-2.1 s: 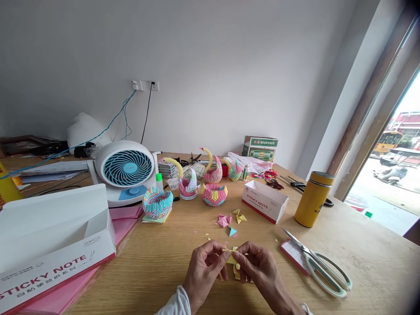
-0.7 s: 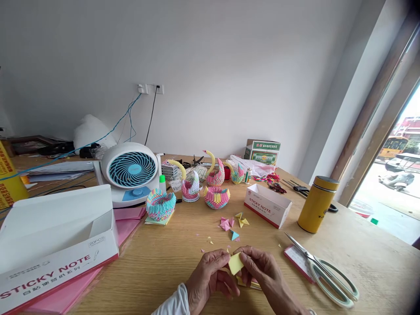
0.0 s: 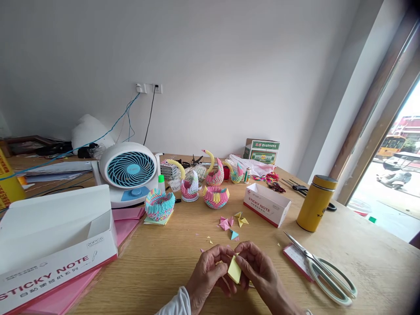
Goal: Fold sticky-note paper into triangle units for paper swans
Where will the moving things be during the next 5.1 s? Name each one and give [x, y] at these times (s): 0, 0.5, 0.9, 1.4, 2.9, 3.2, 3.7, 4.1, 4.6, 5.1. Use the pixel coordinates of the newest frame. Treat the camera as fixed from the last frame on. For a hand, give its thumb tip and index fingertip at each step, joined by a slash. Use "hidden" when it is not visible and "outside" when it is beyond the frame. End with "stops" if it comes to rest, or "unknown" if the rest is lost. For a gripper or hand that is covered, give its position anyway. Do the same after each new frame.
yellow sticky-note sheet: [234, 269] [233, 270] [231, 270] [228, 246] [230, 250] [230, 248] [230, 247] [232, 244] [236, 249] [235, 261]
left hand: [234, 263]/[236, 259] [235, 260]/[234, 264] [235, 257]/[230, 266] [229, 248]/[222, 257] [239, 263]/[237, 266] [237, 258]/[234, 265] [239, 260]/[236, 260] [236, 255]/[233, 257] [238, 258]/[236, 260] [237, 256]/[238, 265]
right hand: [238, 256]/[234, 256] [237, 256]/[235, 260] [225, 288]/[224, 260] [243, 262]/[231, 260] [238, 255]/[240, 257] [239, 252]/[241, 263] [240, 253]/[243, 261] [238, 253]/[241, 263] [241, 250]/[239, 256] [240, 258]/[239, 258]

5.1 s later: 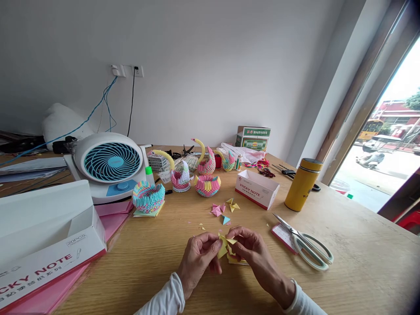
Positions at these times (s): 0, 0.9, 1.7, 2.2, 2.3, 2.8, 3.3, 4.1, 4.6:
yellow sticky-note sheet: [224, 245] [225, 248] [226, 247] [225, 247] [225, 247] [224, 244] [226, 237] [226, 239] [218, 230]
left hand: [226, 240]/[228, 248] [226, 242]/[223, 251] [226, 243]/[224, 247] [226, 243]/[222, 239] [226, 242]/[223, 238] [223, 238]/[219, 239] [224, 240]/[220, 238] [226, 246]/[224, 244] [219, 234]/[217, 236]
right hand: [229, 242]/[228, 241] [231, 241]/[227, 246] [230, 240]/[226, 246] [230, 242]/[226, 243] [230, 243]/[225, 242] [229, 238]/[222, 243] [226, 242]/[225, 245] [225, 245]/[227, 249] [243, 227]/[240, 226]

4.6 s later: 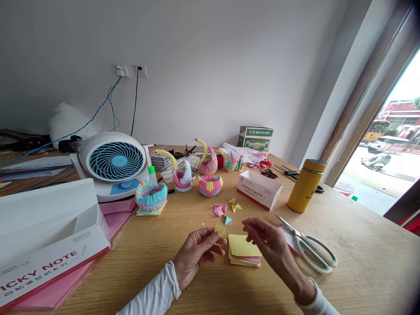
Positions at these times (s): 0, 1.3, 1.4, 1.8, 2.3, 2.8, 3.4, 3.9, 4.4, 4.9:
yellow sticky-note sheet: [220, 230] [209, 233] [208, 233] [206, 234] [207, 236] [207, 239] [204, 229] [211, 233] [211, 241] [216, 241]
scissors with pale green handles: [306, 242] [245, 266] [242, 266] [230, 263] [229, 263] [230, 264] [294, 238] [299, 244] stops
left hand: [222, 235]/[220, 236] [215, 236]/[212, 242] [214, 237]/[211, 243] [215, 237]/[210, 244] [215, 237]/[211, 245] [216, 238]/[210, 247] [206, 229]/[212, 229] [211, 232]/[217, 228] [213, 236]/[211, 228] [215, 241]/[213, 246]
right hand: [245, 227]/[243, 227] [243, 271]/[236, 253] unknown

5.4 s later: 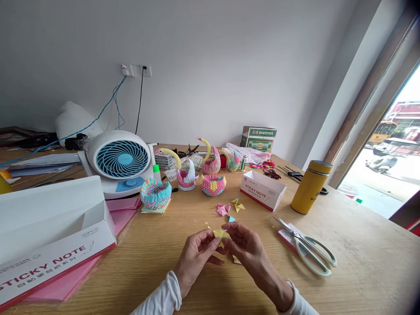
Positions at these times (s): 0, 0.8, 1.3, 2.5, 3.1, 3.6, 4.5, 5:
yellow sticky-note sheet: [221, 234] [221, 235] [223, 235] [221, 244] [222, 242] [223, 238] [221, 236] [220, 244]
left hand: [225, 239]/[224, 244] [224, 239]/[220, 244] [222, 236]/[220, 240] [222, 238]/[224, 245] [222, 237]/[224, 244] [221, 235]/[217, 240] [221, 235]/[214, 240] [225, 240]/[223, 245]
right hand: [222, 239]/[223, 231] [223, 238]/[220, 230] [223, 236]/[222, 228] [222, 243]/[225, 247] [225, 235]/[224, 231] [222, 238]/[224, 227] [224, 233]/[224, 244] [224, 237]/[223, 238]

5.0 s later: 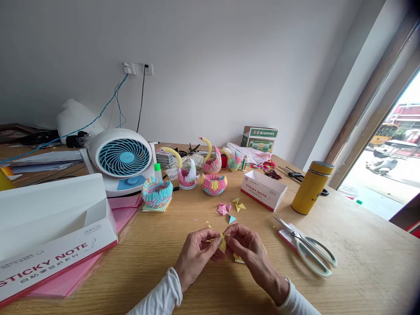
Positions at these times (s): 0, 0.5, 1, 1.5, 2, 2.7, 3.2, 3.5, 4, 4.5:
left hand: [226, 239]/[224, 244] [226, 241]/[226, 245] [226, 237]/[224, 245] [226, 240]/[225, 247] [227, 242]/[225, 242] [223, 237]/[220, 236] [222, 235]/[217, 236] [224, 236]/[218, 239] [224, 243]/[216, 242] [222, 241]/[214, 239]
right hand: [226, 236]/[225, 237] [226, 241]/[226, 246] [226, 236]/[225, 242] [223, 238]/[223, 246] [226, 234]/[225, 240] [223, 234]/[222, 244] [223, 236]/[223, 249] [220, 239]/[220, 251] [221, 241]/[219, 252] [219, 241]/[220, 248]

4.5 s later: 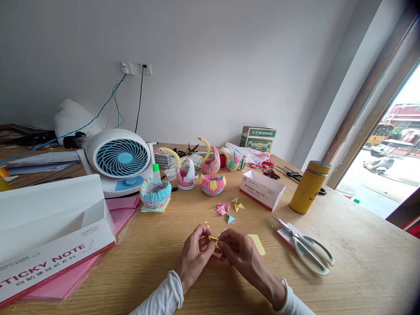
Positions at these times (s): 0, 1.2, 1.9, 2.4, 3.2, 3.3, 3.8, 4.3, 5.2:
left hand: [221, 241]/[213, 239] [220, 239]/[221, 241] [218, 234]/[216, 238] [224, 240]/[221, 246] [224, 241]/[224, 249] [225, 243]/[223, 249] [224, 241]/[221, 244] [214, 250]/[220, 252] [213, 283]/[220, 266]
right hand: [217, 241]/[218, 248] [224, 237]/[217, 239] [221, 238]/[213, 241] [222, 236]/[215, 236] [221, 237]/[218, 241] [221, 237]/[218, 241] [221, 239]/[223, 241] [220, 249]/[217, 254] [218, 274]/[207, 268]

